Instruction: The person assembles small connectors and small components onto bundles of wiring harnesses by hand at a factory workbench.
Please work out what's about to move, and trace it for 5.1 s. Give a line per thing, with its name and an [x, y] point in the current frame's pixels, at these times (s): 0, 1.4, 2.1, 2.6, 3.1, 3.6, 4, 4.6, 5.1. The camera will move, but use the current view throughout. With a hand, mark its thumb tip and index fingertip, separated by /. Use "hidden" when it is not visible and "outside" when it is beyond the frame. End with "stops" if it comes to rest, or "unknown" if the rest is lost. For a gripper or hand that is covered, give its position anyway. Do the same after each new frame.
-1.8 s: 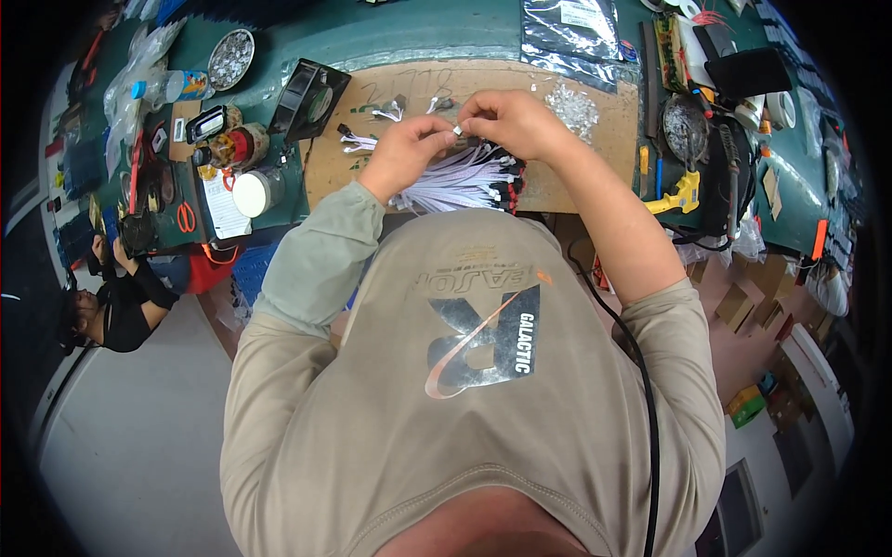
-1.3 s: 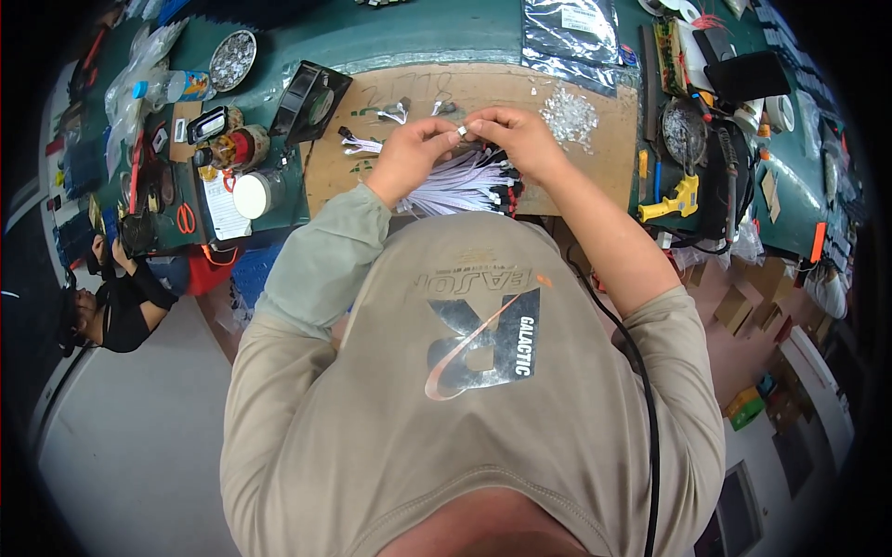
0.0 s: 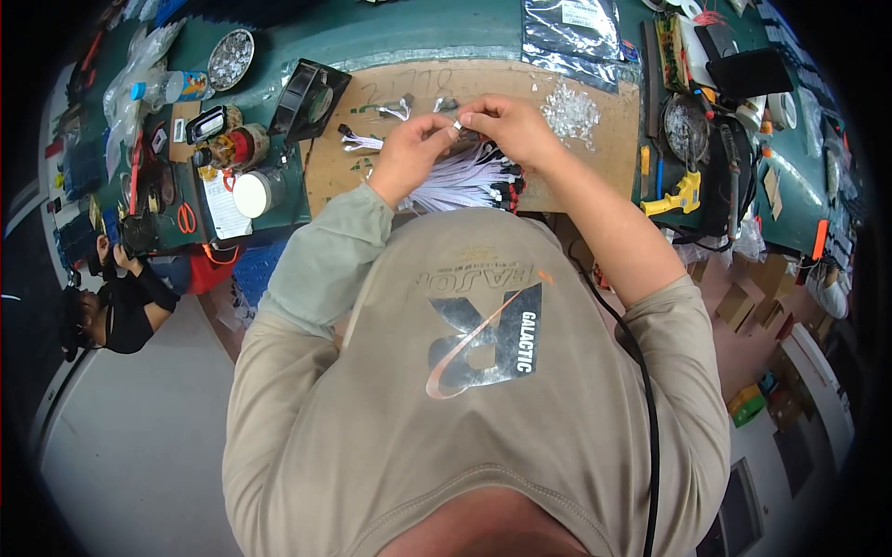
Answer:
left hand: [455, 134]/[457, 137] [458, 123]/[444, 115] [468, 132]/[477, 133] [470, 138]/[473, 135] [472, 144]/[473, 143] [471, 144]/[473, 145] [473, 145]/[473, 145] [470, 140]/[470, 141] [453, 118]/[454, 118]
right hand: [464, 120]/[461, 119] [533, 88]/[536, 85] [522, 92]/[515, 83] [491, 114]/[483, 92] [489, 128]/[477, 106] [487, 130]/[475, 111] [486, 133]/[475, 114] [483, 125]/[480, 123] [489, 97]/[489, 94]

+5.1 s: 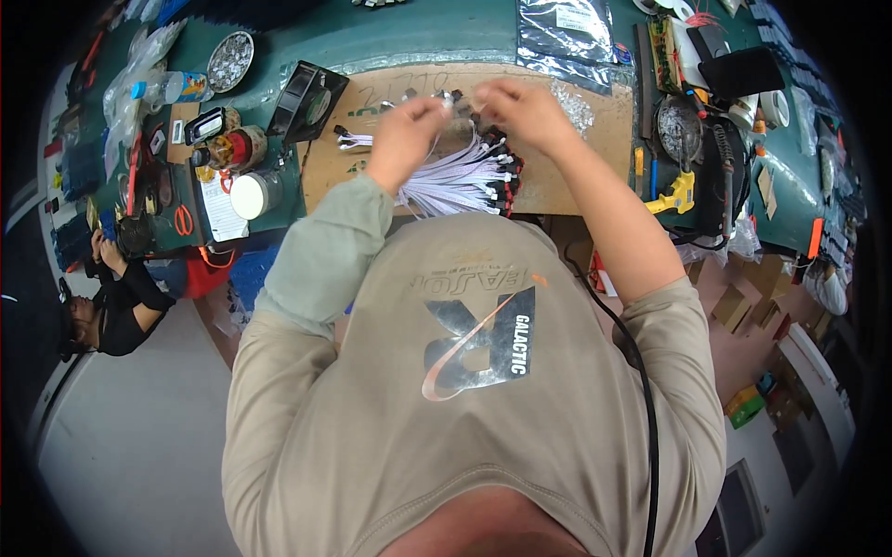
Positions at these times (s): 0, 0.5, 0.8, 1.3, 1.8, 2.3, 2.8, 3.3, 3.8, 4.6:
left hand: [449, 119]/[451, 120] [442, 122]/[438, 104] [474, 151]/[468, 144] [469, 141]/[463, 138] [472, 147]/[467, 141] [459, 138]/[458, 133] [454, 141]/[457, 135] [454, 138]/[456, 136] [455, 141]/[457, 137] [448, 132]/[450, 130]
right hand: [485, 99]/[485, 97] [528, 90]/[534, 83] [538, 92]/[543, 90] [534, 89]/[539, 87] [485, 113]/[482, 111] [490, 109]/[488, 106] [466, 114]/[461, 107] [469, 121]/[464, 114] [470, 126]/[464, 120] [465, 118]/[458, 115]

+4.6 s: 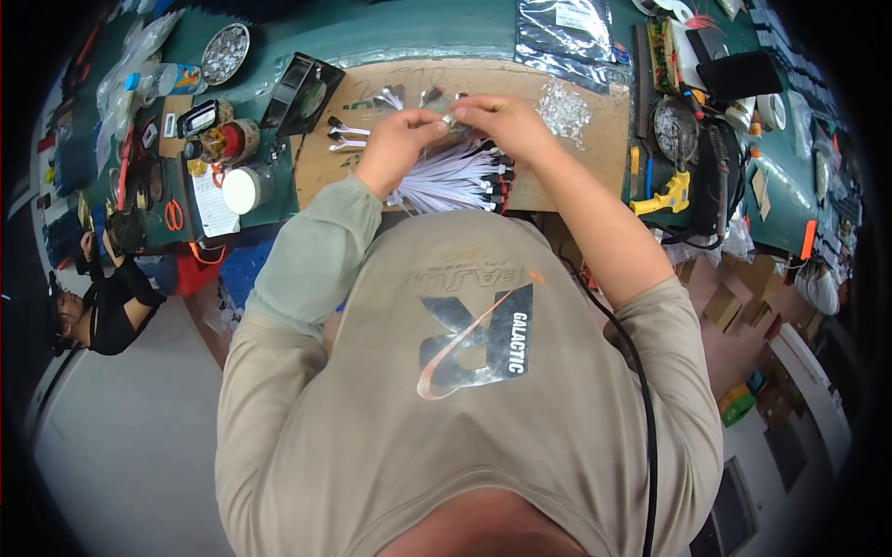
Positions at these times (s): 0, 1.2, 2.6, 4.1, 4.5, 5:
left hand: [443, 128]/[445, 126] [463, 144]/[461, 135] [451, 138]/[448, 125] [453, 129]/[453, 129] unknown
right hand: [461, 113]/[454, 110] [535, 98]/[543, 98] [491, 120]/[484, 114] [465, 113]/[459, 108] [464, 114]/[458, 109] [465, 122]/[458, 117]

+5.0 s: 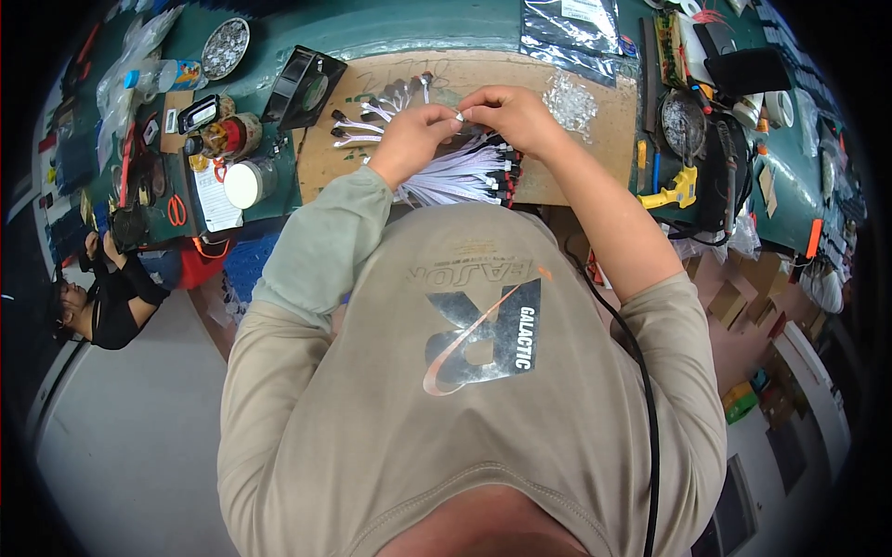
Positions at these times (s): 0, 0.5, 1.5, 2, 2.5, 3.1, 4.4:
left hand: [458, 126]/[458, 128] [456, 124]/[455, 124] [463, 147]/[464, 141] [467, 126]/[472, 122] [469, 111]/[471, 115] stops
right hand: [469, 115]/[463, 109] [475, 107]/[467, 104] [540, 81]/[544, 79] [501, 91]/[496, 84] [487, 95]/[480, 89] [483, 97]/[478, 95] [475, 100]/[472, 102]

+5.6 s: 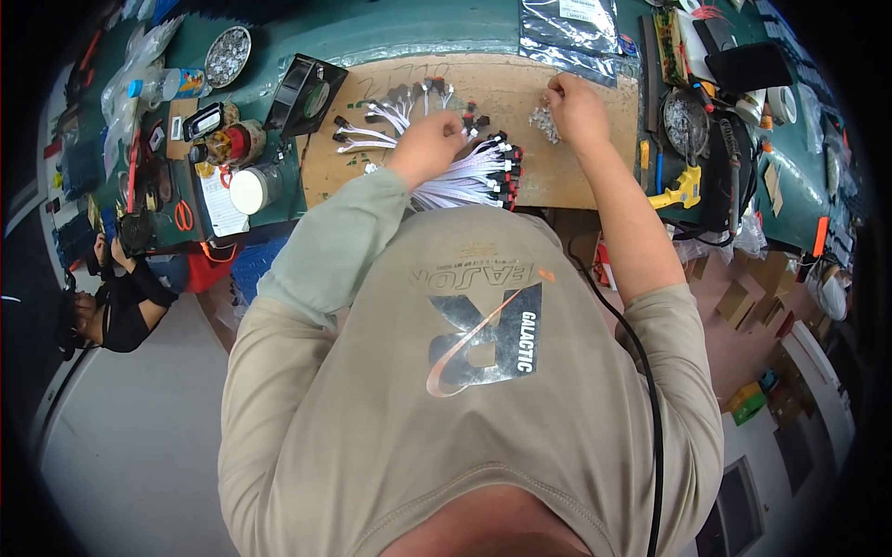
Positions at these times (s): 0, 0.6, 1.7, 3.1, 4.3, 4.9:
left hand: [465, 142]/[458, 138] [457, 130]/[459, 130] [454, 130]/[460, 130] [456, 124]/[457, 123] [443, 148]/[452, 145] [420, 139]/[420, 130]
right hand: [551, 92]/[552, 88] [474, 110]/[469, 102] [471, 118]/[465, 111] [483, 99]/[475, 99] [501, 152]/[499, 136] [502, 148]/[502, 133]

